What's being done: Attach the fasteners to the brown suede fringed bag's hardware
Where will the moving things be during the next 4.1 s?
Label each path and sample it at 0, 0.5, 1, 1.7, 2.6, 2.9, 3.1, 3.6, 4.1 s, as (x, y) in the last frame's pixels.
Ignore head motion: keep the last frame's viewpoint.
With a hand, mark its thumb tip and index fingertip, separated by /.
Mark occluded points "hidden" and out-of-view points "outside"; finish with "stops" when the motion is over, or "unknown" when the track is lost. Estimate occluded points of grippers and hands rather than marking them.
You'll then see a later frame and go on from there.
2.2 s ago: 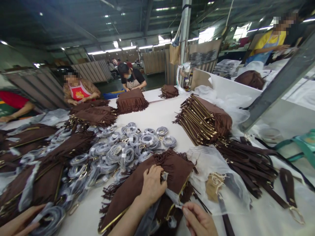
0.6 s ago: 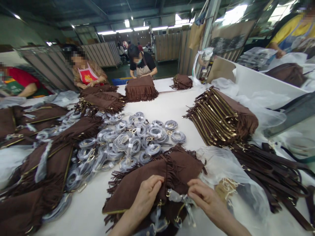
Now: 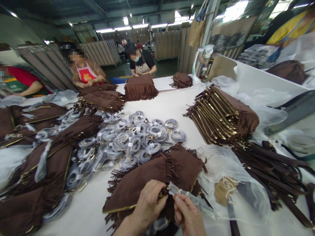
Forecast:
kraft hang tag with white string: hidden hidden hidden hidden (188, 178) (188, 177) (189, 177) (188, 176) (157, 182)
left hand: (164, 195)/(167, 191) (164, 193)/(166, 191) (164, 192)/(165, 192) (166, 182)/(165, 190) (162, 173)/(161, 180) (167, 184)/(168, 184) (166, 181)/(168, 185) (166, 185)/(167, 185) (162, 189)/(159, 183)
right hand: (176, 196)/(173, 200) (173, 197)/(171, 198) (170, 199)/(168, 200) (171, 194)/(168, 199) (169, 183)/(166, 189) (170, 182)/(167, 187) (172, 182)/(168, 187) (174, 181)/(171, 186) (189, 188)/(184, 190)

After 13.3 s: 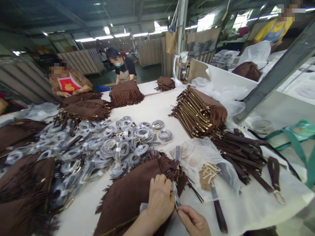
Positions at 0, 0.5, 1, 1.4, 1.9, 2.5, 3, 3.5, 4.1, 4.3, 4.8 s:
brown suede fringed bag: (133, 195) (136, 185) (135, 184) (135, 185) (134, 185) (133, 185) (132, 185) (133, 185) (132, 186) stops
kraft hang tag with white string: (177, 208) (173, 197) (172, 191) (170, 191) stops
left hand: (169, 192)/(170, 190) (165, 181)/(163, 181) (166, 180)/(164, 181) (166, 180)/(165, 182) stops
right hand: (179, 210)/(176, 213) (175, 199)/(172, 203) (172, 193)/(170, 197) (172, 194)/(170, 196) (170, 190)/(168, 194) (169, 190)/(167, 193) (171, 194)/(169, 194) (170, 190)/(169, 191) (169, 192)/(168, 194) (172, 192)/(171, 193) (172, 190)/(171, 189)

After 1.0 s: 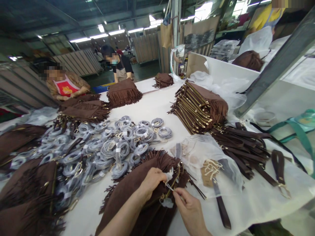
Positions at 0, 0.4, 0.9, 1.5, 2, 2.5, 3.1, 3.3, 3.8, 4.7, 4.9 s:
brown suede fringed bag: (135, 185) (135, 186) (134, 186) (133, 186) (132, 186) (132, 186) (132, 187) (131, 188) (130, 188) (128, 191) (128, 191)
left hand: (166, 179)/(165, 181) (166, 180)/(165, 181) (166, 181)/(165, 182) (166, 179)/(165, 182) (166, 180)/(165, 183) (166, 180)/(165, 182) (165, 180)/(164, 183) (165, 180)/(164, 183) (166, 180)/(164, 183) (163, 182)/(168, 186) (164, 187)/(168, 188)
right hand: (173, 193)/(171, 196) (172, 193)/(170, 196) (171, 190)/(169, 193) (170, 190)/(168, 192) (171, 193)/(169, 193) (171, 190)/(169, 190) (170, 191)/(169, 193) (172, 192)/(172, 192) (172, 189)/(172, 188) (170, 190)/(170, 190) (169, 190)/(169, 191)

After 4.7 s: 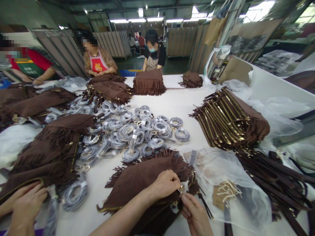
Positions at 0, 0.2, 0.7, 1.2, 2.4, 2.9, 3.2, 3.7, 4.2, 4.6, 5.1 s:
kraft hang tag with white string: (181, 193) (181, 192) (182, 194) (181, 197) (181, 192) (183, 201) (184, 209) (173, 198) (174, 196) (189, 230) (188, 233)
left hand: (177, 186)/(181, 191) (177, 190)/(180, 193) (177, 189)/(178, 192) (167, 184)/(165, 194) (177, 191)/(177, 195) (175, 196)/(176, 194) (169, 199)/(170, 199) (170, 203)/(168, 203) (172, 198)/(175, 200) (173, 205)/(173, 204) (176, 201)/(174, 201)
right hand: (184, 197)/(181, 196) (183, 197)/(180, 196) (183, 197)/(180, 197) (184, 202)/(181, 197) (184, 198)/(180, 192) (183, 205)/(182, 200) (184, 214)/(182, 212) (178, 202)/(172, 194) (179, 199)/(173, 195) (183, 199)/(177, 196) (181, 202)/(176, 195)

